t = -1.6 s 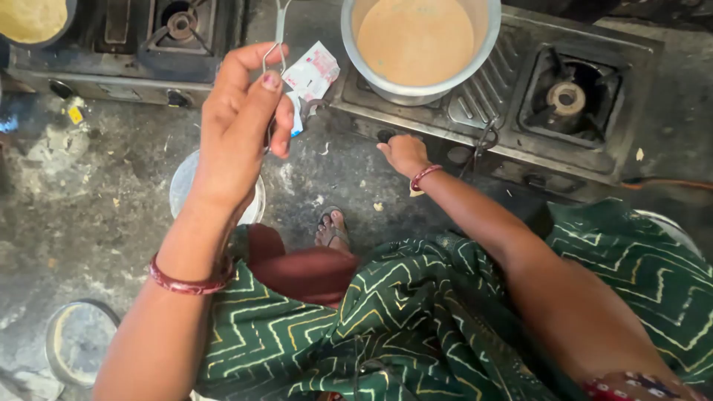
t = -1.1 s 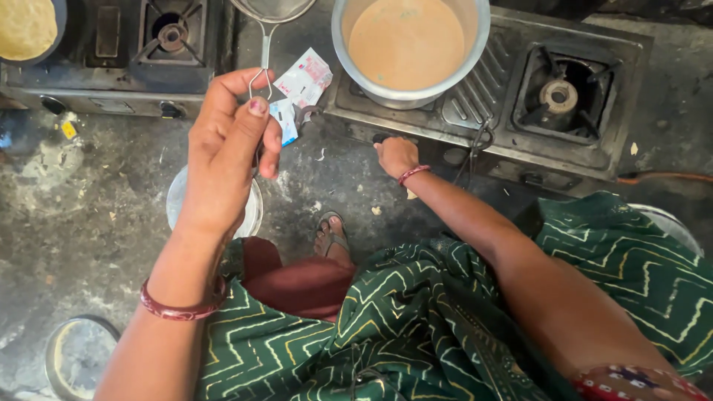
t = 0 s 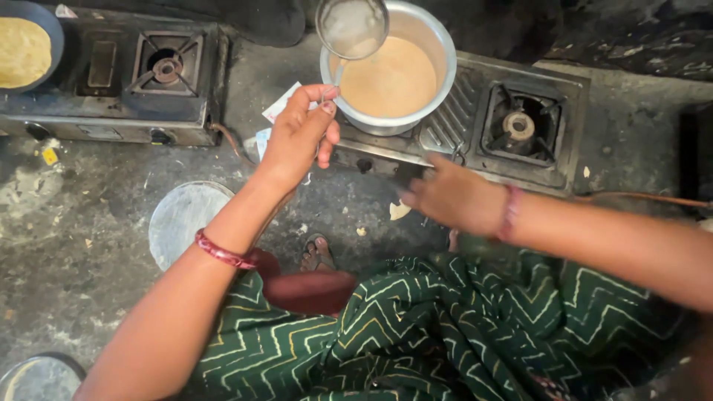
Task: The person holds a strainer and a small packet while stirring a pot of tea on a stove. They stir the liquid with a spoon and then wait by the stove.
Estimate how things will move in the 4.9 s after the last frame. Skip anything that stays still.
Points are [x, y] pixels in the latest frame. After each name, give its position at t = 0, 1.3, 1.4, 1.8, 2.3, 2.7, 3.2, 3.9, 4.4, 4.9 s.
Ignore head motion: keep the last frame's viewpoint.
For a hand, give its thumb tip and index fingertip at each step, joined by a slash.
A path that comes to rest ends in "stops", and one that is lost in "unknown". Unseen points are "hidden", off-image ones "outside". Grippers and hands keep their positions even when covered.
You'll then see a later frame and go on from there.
metal tea strainer with wire handle: [349, 45] [337, 27] [333, 25] [329, 21] [329, 20] [331, 22] [333, 23] [337, 27] [338, 27] [343, 29]
left hand: [330, 108]/[337, 96] [324, 90]/[328, 80] [322, 88]/[327, 76] [318, 84]/[322, 73] [317, 82]/[321, 71] [319, 84]/[324, 73] [320, 86]/[326, 74] [323, 89]/[328, 78] stops
right hand: [430, 205]/[404, 194] [474, 251]/[438, 216] [474, 251]/[438, 215] [476, 246]/[438, 211] [476, 241]/[437, 209] [477, 240]/[437, 208] [473, 235]/[434, 199] [472, 232]/[435, 195] stops

